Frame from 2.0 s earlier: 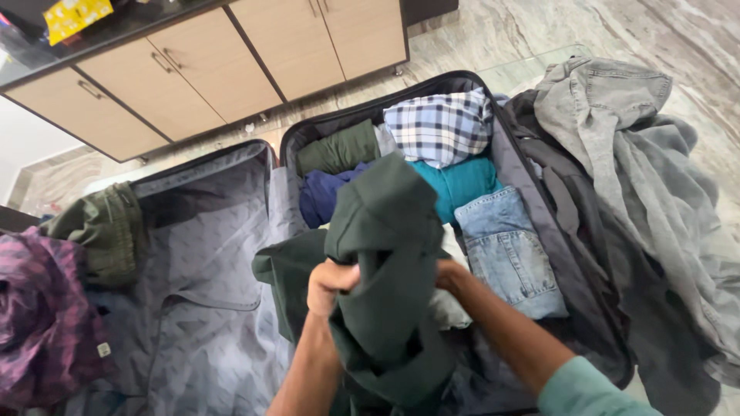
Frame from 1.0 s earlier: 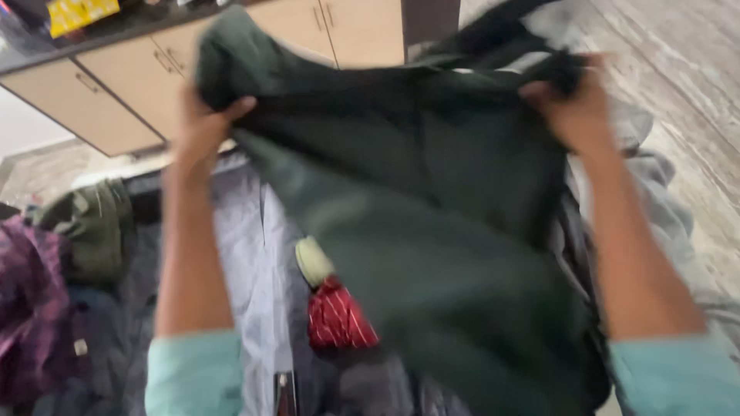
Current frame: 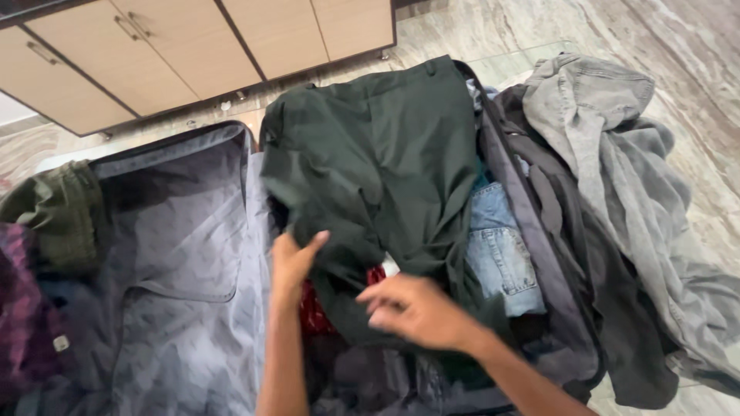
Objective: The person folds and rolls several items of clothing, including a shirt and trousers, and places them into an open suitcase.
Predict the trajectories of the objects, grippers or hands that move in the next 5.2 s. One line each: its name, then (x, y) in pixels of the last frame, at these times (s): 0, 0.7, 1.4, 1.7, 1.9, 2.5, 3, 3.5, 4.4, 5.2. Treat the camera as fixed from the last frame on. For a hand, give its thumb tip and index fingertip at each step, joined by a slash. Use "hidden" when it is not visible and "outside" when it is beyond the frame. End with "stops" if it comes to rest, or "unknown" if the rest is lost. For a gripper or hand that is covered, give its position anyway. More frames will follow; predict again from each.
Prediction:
dark green trousers: (382, 196) (393, 219) (431, 224) (401, 207) (395, 204) (398, 214) (398, 215) (401, 212) (396, 198) (400, 207)
left hand: (324, 235)/(314, 225) (419, 270)/(409, 265) (387, 210)/(377, 200) (409, 281)/(408, 279) (449, 380)/(446, 362) outside (331, 294)/(328, 298) (355, 311)/(360, 285) (310, 248)/(307, 228) (539, 359)/(553, 352)
right hand: (377, 322)/(369, 302) (514, 318)/(516, 316) (640, 251)/(615, 246) (569, 296)/(591, 285) (508, 281)/(513, 265) (426, 344)/(394, 309) outside/(370, 408) (372, 318)/(371, 302) (403, 255)/(408, 237) (547, 250)/(541, 242)

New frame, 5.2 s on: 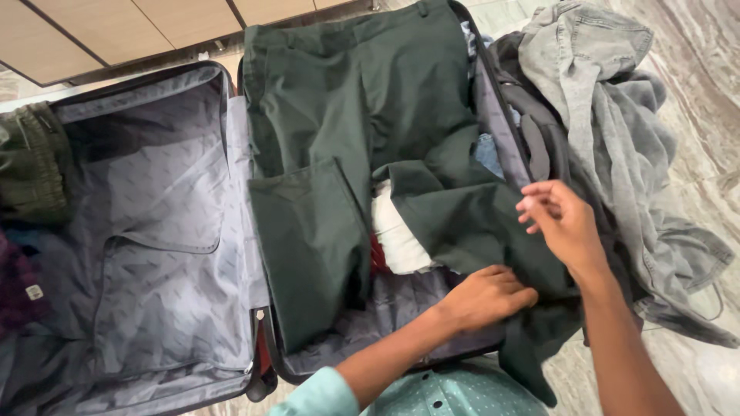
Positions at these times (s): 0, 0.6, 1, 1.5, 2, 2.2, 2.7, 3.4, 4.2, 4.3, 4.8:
dark green trousers: (382, 162) (382, 168) (374, 149) (383, 155) (381, 160) (379, 158) (380, 167) (375, 166) (380, 162) stops
left hand: (517, 308)/(531, 302) (453, 267)/(453, 273) (407, 174)/(397, 176) (432, 270)/(413, 239) (439, 297)/(424, 267) (441, 294)/(418, 268) (433, 305)/(435, 268) (372, 260)/(363, 249) (302, 243)/(270, 233) (304, 240)/(265, 231) (307, 238)/(290, 219)
right hand: (529, 203)/(523, 195) (555, 341)/(534, 310) (493, 162)/(492, 165) (503, 234)/(520, 222) (495, 298)/(493, 233) (509, 290)/(485, 254) (528, 280)/(504, 263) (473, 287)/(472, 264) (337, 252)/(342, 241) (341, 255)/(345, 242) (292, 200)/(306, 200)

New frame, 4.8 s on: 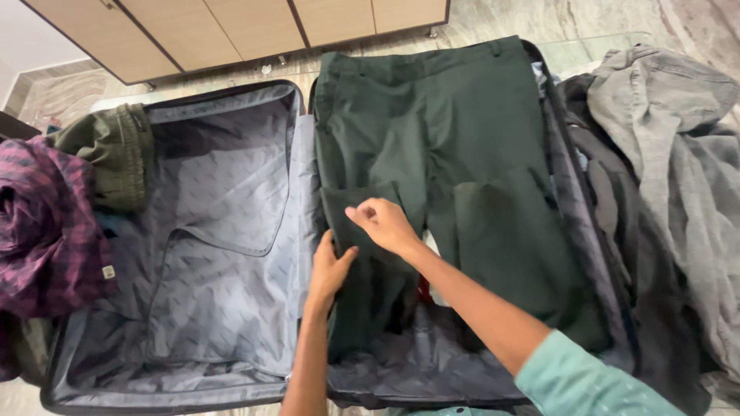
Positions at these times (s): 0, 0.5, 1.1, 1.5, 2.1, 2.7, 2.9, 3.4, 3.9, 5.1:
dark green trousers: (439, 185) (454, 186) (478, 192) (480, 182) (493, 184) (497, 184) (498, 191) (497, 192) (504, 193) (494, 187)
left hand: (355, 250)/(340, 229) (410, 237)/(383, 196) (558, 339)/(524, 265) (553, 331)/(530, 297) (538, 346)/(543, 280) (560, 349)/(579, 300) (581, 357)/(593, 321) (481, 316)/(452, 301) (506, 326)/(498, 320) (485, 337)/(506, 309)
right hand: (348, 212)/(359, 213) (374, 179)/(373, 159) (494, 158)/(505, 134) (421, 133)/(421, 124) (547, 131)/(557, 124) (580, 241)/(592, 230) (565, 263)/(592, 233) (553, 291)/(594, 266) (559, 304)/(594, 267) (576, 333)/(557, 310)

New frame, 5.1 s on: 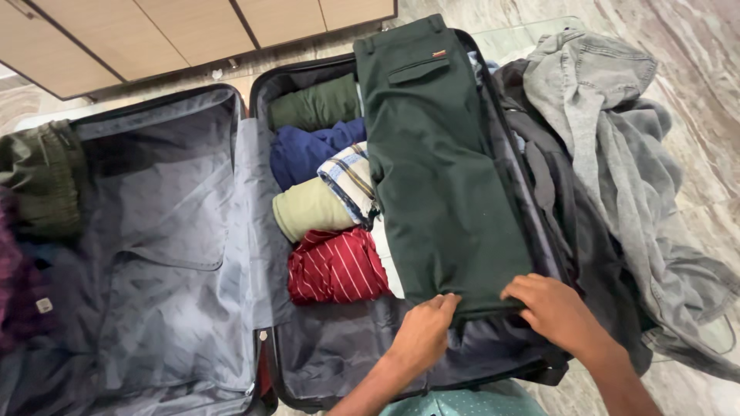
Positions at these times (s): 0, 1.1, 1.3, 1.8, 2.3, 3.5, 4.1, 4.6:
dark green trousers: (439, 179) (440, 162) (441, 163) (437, 159) (435, 162) (432, 149) stops
left hand: (438, 325)/(456, 296) (462, 291)/(456, 245) (443, 286)/(451, 244) (439, 268)/(439, 243) (447, 241)/(434, 230) (421, 261)/(422, 242) (408, 261)/(403, 254) (438, 252)/(421, 216)
right hand: (521, 313)/(504, 293) (494, 240)/(500, 221) (467, 299)/(461, 248) (497, 267)/(481, 244) (479, 234)/(481, 214) (487, 246)/(482, 213) (491, 244)/(498, 204) (479, 239)/(465, 211)

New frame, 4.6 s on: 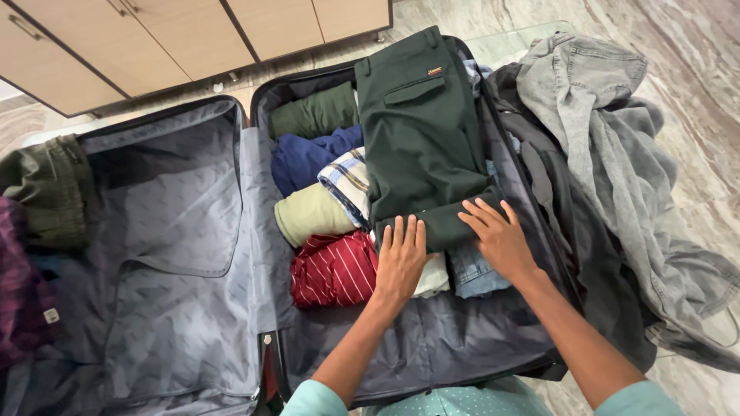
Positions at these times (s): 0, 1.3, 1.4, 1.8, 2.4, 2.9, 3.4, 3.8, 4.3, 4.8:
dark green trousers: (424, 153) (435, 180) (435, 179) (438, 182) (436, 174) (445, 206) (444, 194) (449, 202) (451, 201) (469, 216)
left hand: (437, 254)/(419, 219) (441, 281)/(412, 212) (435, 283)/(411, 209) (435, 276)/(423, 228) (433, 259)/(419, 215) (446, 238)/(426, 220) (445, 234)/(414, 189) (445, 270)/(431, 209) (446, 233)/(430, 206) (450, 216)/(441, 194)
right hand: (477, 240)/(461, 212) (478, 219)/(478, 193) (478, 215)/(478, 189) (461, 243)/(467, 211) (481, 250)/(462, 215) (480, 234)/(482, 211) (457, 210)/(458, 184) (456, 226)/(462, 194) (469, 241)/(465, 209) (480, 219)/(484, 196)

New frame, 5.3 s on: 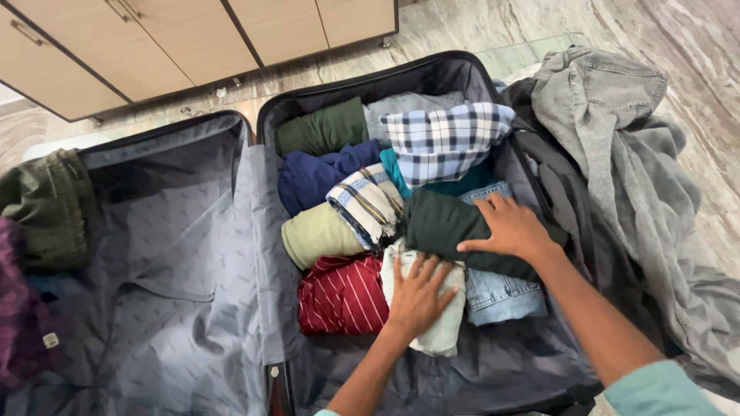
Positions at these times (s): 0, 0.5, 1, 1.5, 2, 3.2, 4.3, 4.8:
dark green trousers: (474, 235) (477, 237) (446, 250) (370, 371) (386, 376) hidden (397, 358) (397, 358)
blue and white checked shirt: (446, 141) (446, 141) (446, 141) (446, 141) (446, 141) (431, 88) (426, 106) (426, 106)
light grey jeans: (622, 179) (622, 179) (622, 179) (622, 179) (622, 179) (622, 179) (622, 179) (599, 165)
left hand: (456, 289)/(449, 263) (451, 290)/(438, 264) (367, 268)/(385, 261) (358, 291)/(360, 280) (374, 291)/(371, 289) (388, 265)/(381, 269) (395, 242)/(395, 246) (444, 181)/(444, 191)
right hand: (461, 250)/(476, 200) (465, 231)/(485, 218) (447, 252)/(458, 232) (365, 407)/(371, 376) (373, 372)/(380, 328) (416, 91)/(428, 65) (546, 170)/(555, 172) (577, 152)/(588, 149)

